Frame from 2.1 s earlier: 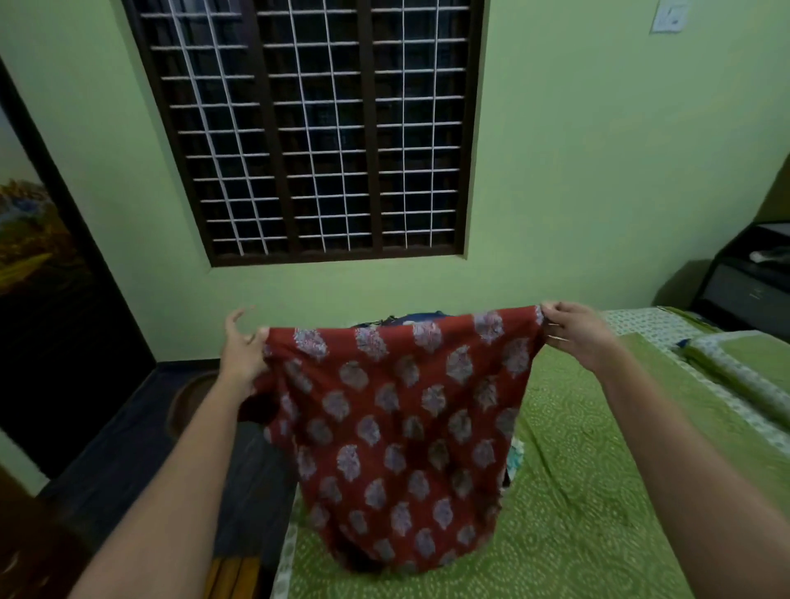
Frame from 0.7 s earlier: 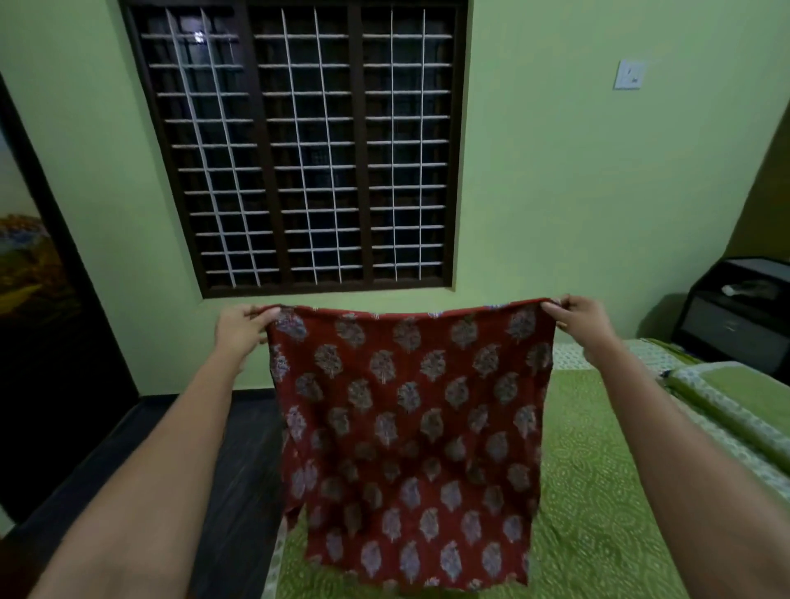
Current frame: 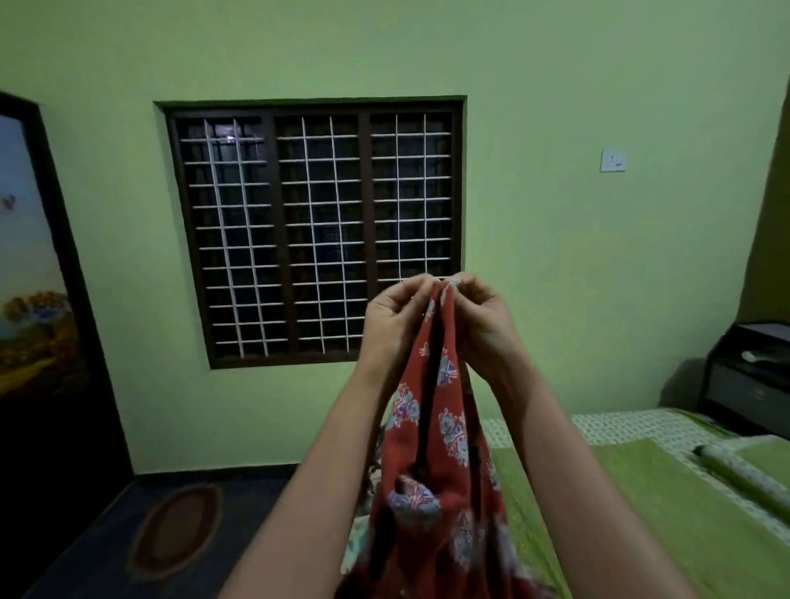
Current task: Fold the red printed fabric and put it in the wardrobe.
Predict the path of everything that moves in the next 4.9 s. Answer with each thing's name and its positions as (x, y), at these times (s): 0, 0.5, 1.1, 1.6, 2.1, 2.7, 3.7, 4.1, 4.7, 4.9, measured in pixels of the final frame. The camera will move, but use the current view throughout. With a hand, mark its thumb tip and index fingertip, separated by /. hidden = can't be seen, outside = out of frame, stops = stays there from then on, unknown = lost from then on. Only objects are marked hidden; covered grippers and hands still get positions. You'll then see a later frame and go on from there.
red printed fabric: (432, 469) (442, 488) (395, 491) (378, 530) (427, 588) outside outside (752, 466) outside outside
left hand: (433, 288)/(442, 287) (441, 313)/(450, 316) (399, 319)/(402, 323) (363, 343)/(365, 350) (379, 401)/(381, 411) (587, 478)/(622, 491) (715, 473)/(714, 468) (690, 421)/(689, 422) outside outside
right hand: (440, 294)/(442, 293) (441, 312)/(446, 312) (399, 374)/(413, 359) (363, 494)/(372, 485) (480, 489)/(531, 482) outside outside outside outside outside

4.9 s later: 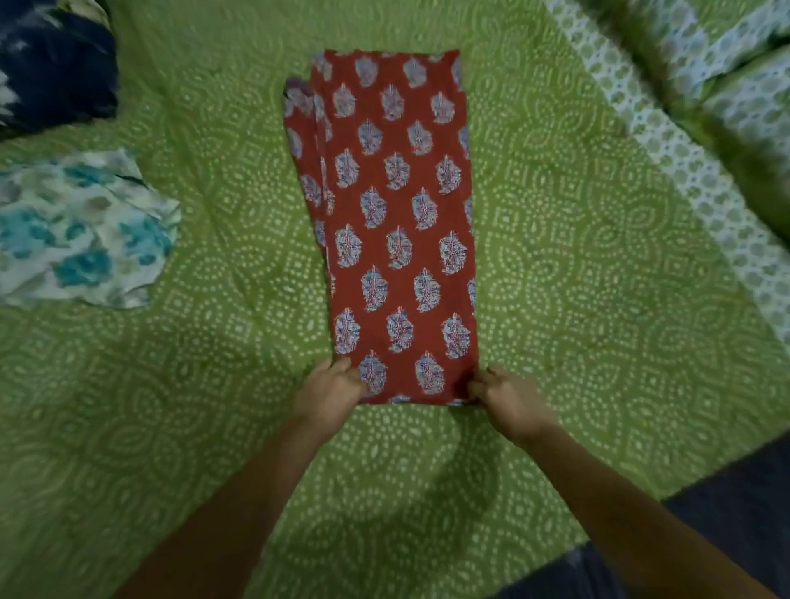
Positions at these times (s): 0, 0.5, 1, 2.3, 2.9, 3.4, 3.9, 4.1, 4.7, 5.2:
red printed fabric: (393, 228) (401, 349) (406, 307) (403, 342) (394, 342) (375, 340) (343, 334) (337, 332) (340, 334) (342, 345)
left hand: (335, 427)/(345, 415) (326, 461)/(321, 436) (406, 230)/(391, 194) (329, 273)/(355, 294) (240, 293)/(275, 295) (137, 353)/(129, 350) (150, 333)/(145, 350) (105, 313)/(121, 327) (187, 363)/(162, 353) (136, 394)/(148, 374)
right hand: (481, 402)/(474, 409) (476, 550)/(481, 552) (424, 209)/(426, 178) (404, 342)/(424, 343) (401, 350)/(430, 337) (367, 346)/(411, 333) (155, 367)/(176, 312) (202, 291)/(195, 291) (198, 282)/(195, 289) (123, 388)/(132, 349)

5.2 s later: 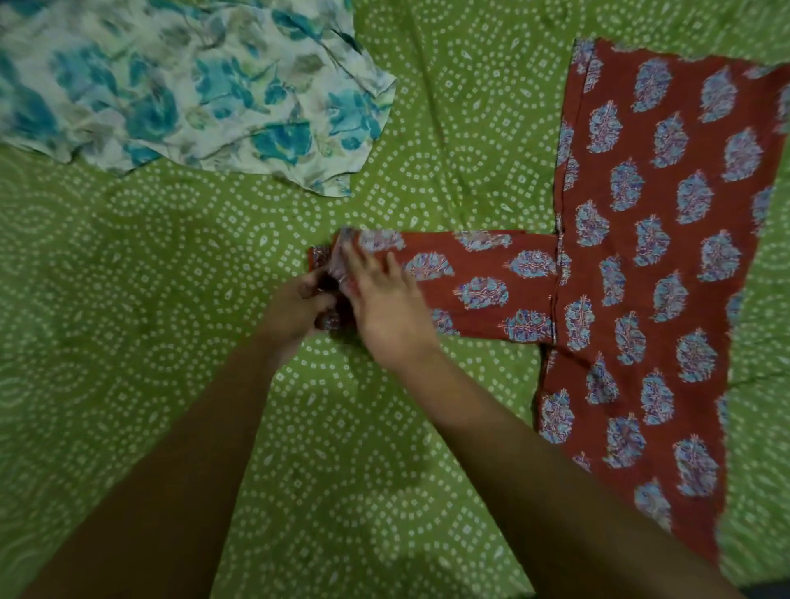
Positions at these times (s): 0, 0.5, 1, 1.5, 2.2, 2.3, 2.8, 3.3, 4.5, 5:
red printed fabric: (630, 284) (640, 284) (659, 298) (634, 287) (636, 284) (640, 284) (649, 289) (658, 279) (661, 292) (642, 296)
left hand: (338, 295)/(348, 275) (320, 255)/(312, 258) (412, 288)/(389, 288) (593, 483)/(562, 471) (569, 524)/(551, 518) (569, 522)/(536, 508) (460, 330)/(473, 351) (396, 265)/(412, 265) (635, 390)/(626, 321) (520, 435)/(584, 397)
right hand: (349, 284)/(354, 242) (458, 321)/(433, 274) (589, 383)/(577, 351) (679, 537)/(684, 474) (697, 539)/(704, 475) (671, 461)/(703, 413) (645, 404)/(694, 369) (455, 323)/(470, 270) (752, 364)/(770, 365) (741, 490)/(694, 428)

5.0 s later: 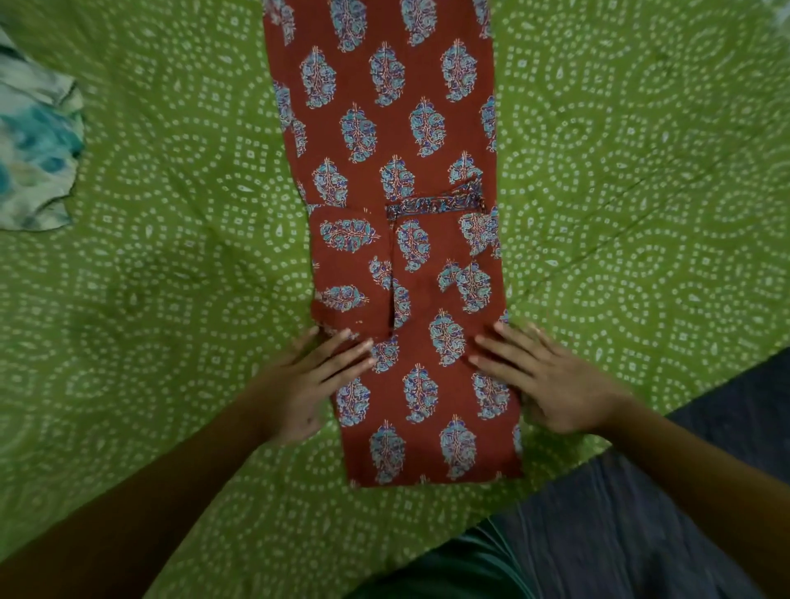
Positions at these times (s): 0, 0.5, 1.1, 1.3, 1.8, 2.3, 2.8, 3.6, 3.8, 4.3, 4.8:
red printed fabric: (401, 241) (397, 185) (391, 178) (393, 238) (393, 232) (394, 161) (389, 158) (389, 157) (412, 142) hidden hidden
left hand: (318, 412)/(368, 356) (356, 261)/(374, 267) (335, 305)/(339, 304) (326, 352)/(329, 363) (326, 305)/(372, 270) (326, 153)/(351, 178) (399, 158)/(394, 116) (340, 116)/(337, 137) (332, 84)/(335, 92) unknown
right hand: (528, 397)/(477, 354) (469, 268)/(461, 278) (486, 294)/(471, 312) (484, 357)/(470, 373) (466, 296)/(428, 272) (458, 166)/(449, 177) (402, 156)/(408, 114) (451, 109)/(445, 127) (509, 88)/(500, 91) unknown

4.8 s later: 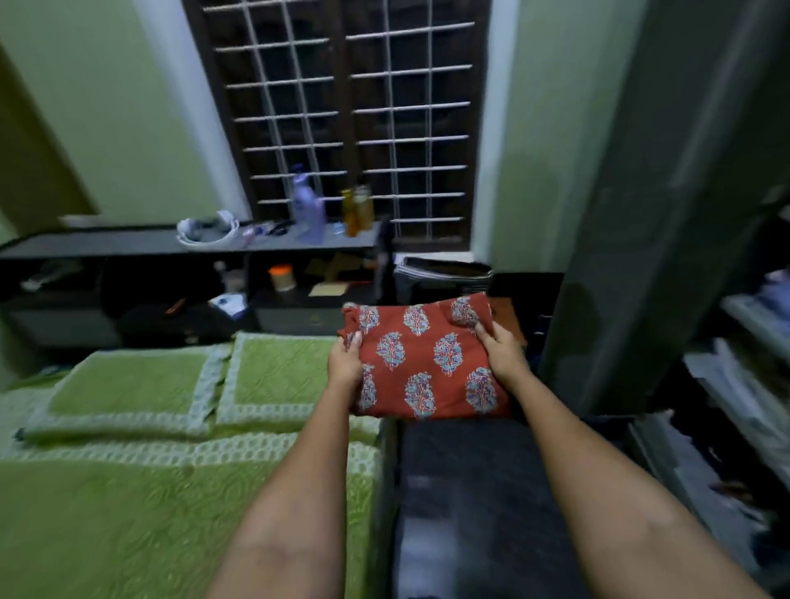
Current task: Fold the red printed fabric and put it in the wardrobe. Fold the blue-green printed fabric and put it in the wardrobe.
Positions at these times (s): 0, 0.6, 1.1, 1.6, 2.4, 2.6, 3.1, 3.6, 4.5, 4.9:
red printed fabric: (422, 358) (694, 264) outside outside outside outside outside hidden hidden hidden
left hand: (360, 335)/(364, 339) (652, 220)/(656, 228) outside outside outside outside outside outside unknown
right hand: (475, 322)/(471, 320) (781, 256)/(769, 260) outside outside outside outside outside outside unknown

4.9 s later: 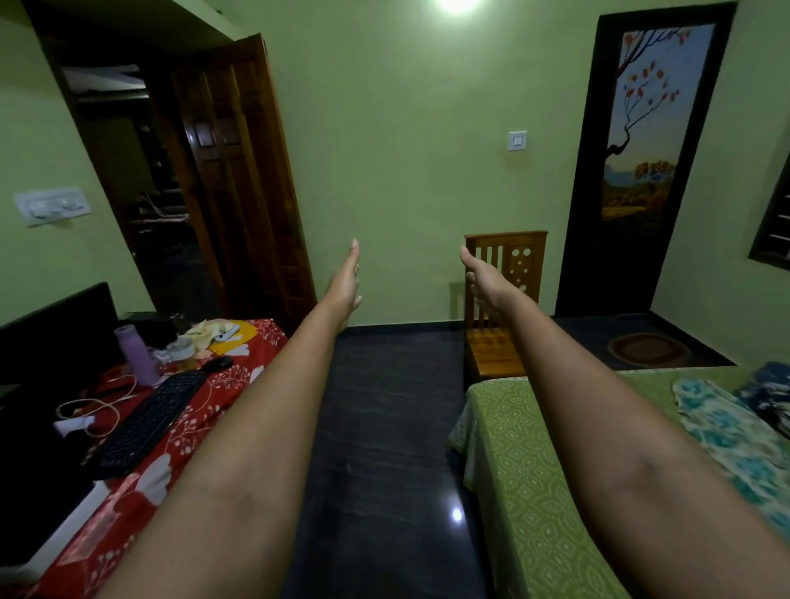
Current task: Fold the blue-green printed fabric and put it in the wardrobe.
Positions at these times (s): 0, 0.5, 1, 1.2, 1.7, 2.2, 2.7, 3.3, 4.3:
blue-green printed fabric: (738, 445) (738, 445) (738, 445) (738, 445) (738, 445) (738, 445) (738, 445) (729, 463) (715, 357)
left hand: (357, 240)/(354, 252) (392, 185)/(391, 195) (502, 182)/(505, 190) (550, 167)/(558, 175) (632, 198)/(646, 213) (677, 304)/(677, 315) (674, 422)/(697, 420) (664, 431)/(692, 438) (626, 289)/(648, 284)
right hand: (457, 247)/(463, 256) (454, 191)/(460, 199) (559, 196)/(573, 204) (608, 186)/(628, 197) (678, 232)/(705, 251) (740, 371)/(749, 381) (716, 487)/(756, 498) (666, 442)/(658, 443) (683, 197)/(681, 200)

